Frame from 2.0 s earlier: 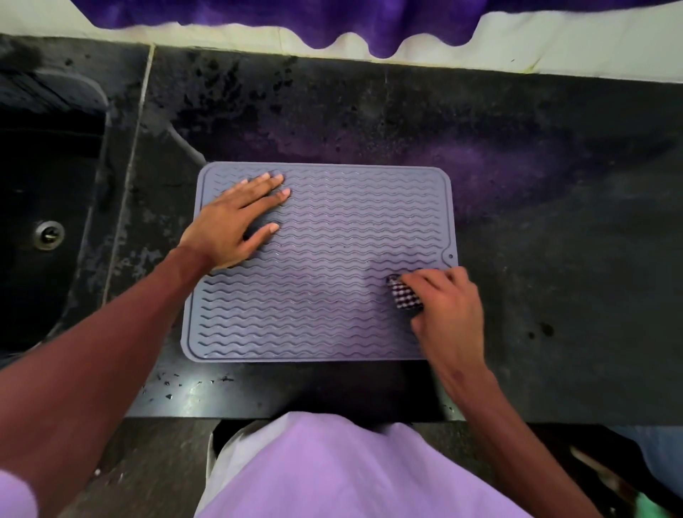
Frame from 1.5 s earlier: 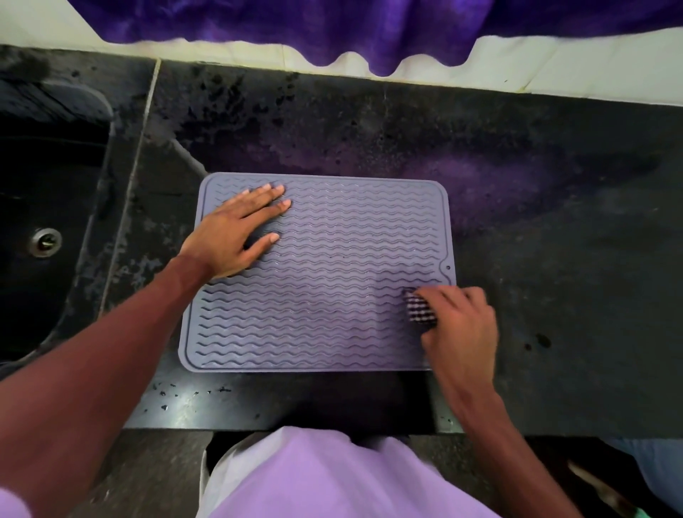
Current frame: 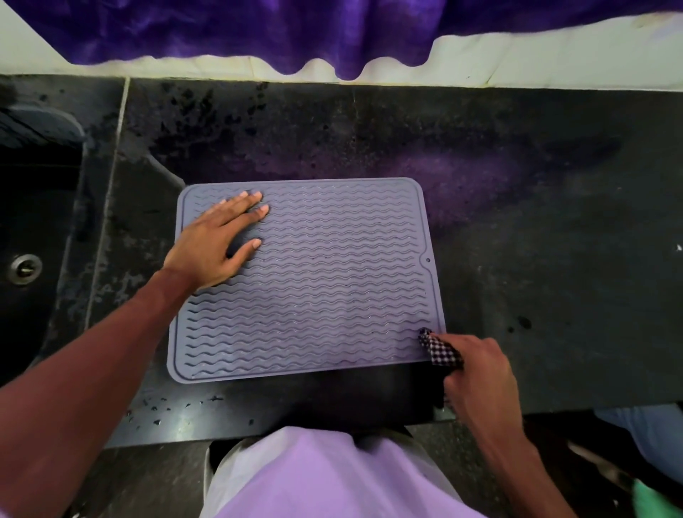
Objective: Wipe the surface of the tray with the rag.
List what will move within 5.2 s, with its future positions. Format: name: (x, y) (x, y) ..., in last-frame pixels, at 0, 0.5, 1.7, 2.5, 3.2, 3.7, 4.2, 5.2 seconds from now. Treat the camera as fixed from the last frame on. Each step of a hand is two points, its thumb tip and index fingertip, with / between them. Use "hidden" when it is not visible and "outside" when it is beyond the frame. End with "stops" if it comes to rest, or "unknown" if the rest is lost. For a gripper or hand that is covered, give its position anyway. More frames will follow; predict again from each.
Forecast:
black-and-white checkered rag: (441, 349) (376, 327) (343, 263) (309, 277) (429, 265) (410, 274) (275, 218) (300, 207)
left hand: (257, 239)/(263, 203) (255, 236)/(261, 203) (253, 234)/(260, 204) (253, 234)/(260, 204) (253, 234)/(260, 204) (248, 231)/(251, 195) (233, 230)/(220, 205) (242, 231)/(218, 199)
right hand: (466, 381)/(435, 336) (355, 308)/(354, 295) (361, 281)/(342, 251) (328, 288)/(308, 264) (445, 286)/(432, 256) (427, 300)/(411, 267) (283, 241)/(278, 203) (317, 220)/(303, 186)

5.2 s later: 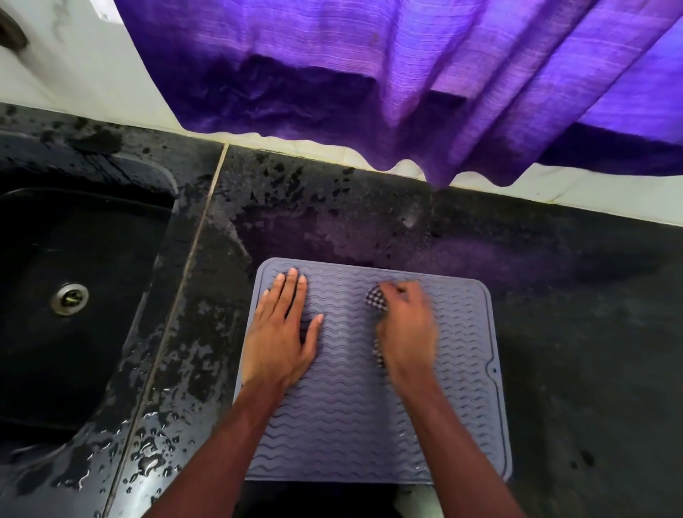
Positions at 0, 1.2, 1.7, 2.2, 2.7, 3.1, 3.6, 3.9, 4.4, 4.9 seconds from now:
black-and-white checkered rag: (378, 301) (380, 284) (485, 290) (489, 294) (494, 343) (510, 398) (489, 393) (497, 448) (524, 472) (242, 372)
left hand: (316, 315)/(295, 277) (322, 316)/(298, 275) (321, 316)/(297, 275) (321, 316)/(297, 275) (322, 316)/(297, 274) (322, 316)/(297, 274) (323, 315)/(298, 273) (324, 314)/(299, 273) (303, 303)/(304, 275) (319, 304)/(337, 266)
right hand: (392, 318)/(384, 281) (400, 290)/(382, 274) (503, 300)/(487, 283) (503, 302)/(481, 282) (508, 357)/(487, 331) (502, 394)/(484, 375) (511, 426)/(487, 379) (519, 495)/(491, 434) (520, 513)/(515, 492) (260, 388)/(236, 364)

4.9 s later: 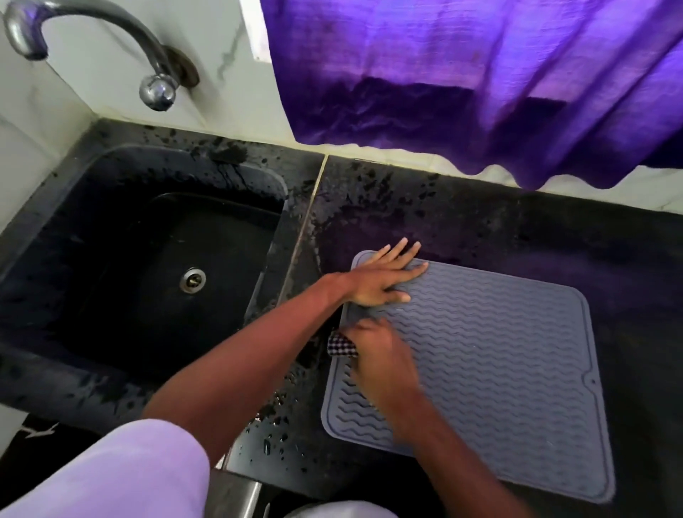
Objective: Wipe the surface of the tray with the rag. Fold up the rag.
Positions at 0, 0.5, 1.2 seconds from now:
black-and-white checkered rag: (343, 344) (326, 443) (463, 426)
left hand: (407, 295)/(424, 261) (409, 296)/(426, 261) (474, 388)/(470, 377)
right hand: (358, 360)/(338, 337) (344, 458)/(314, 416) (468, 397)/(460, 381)

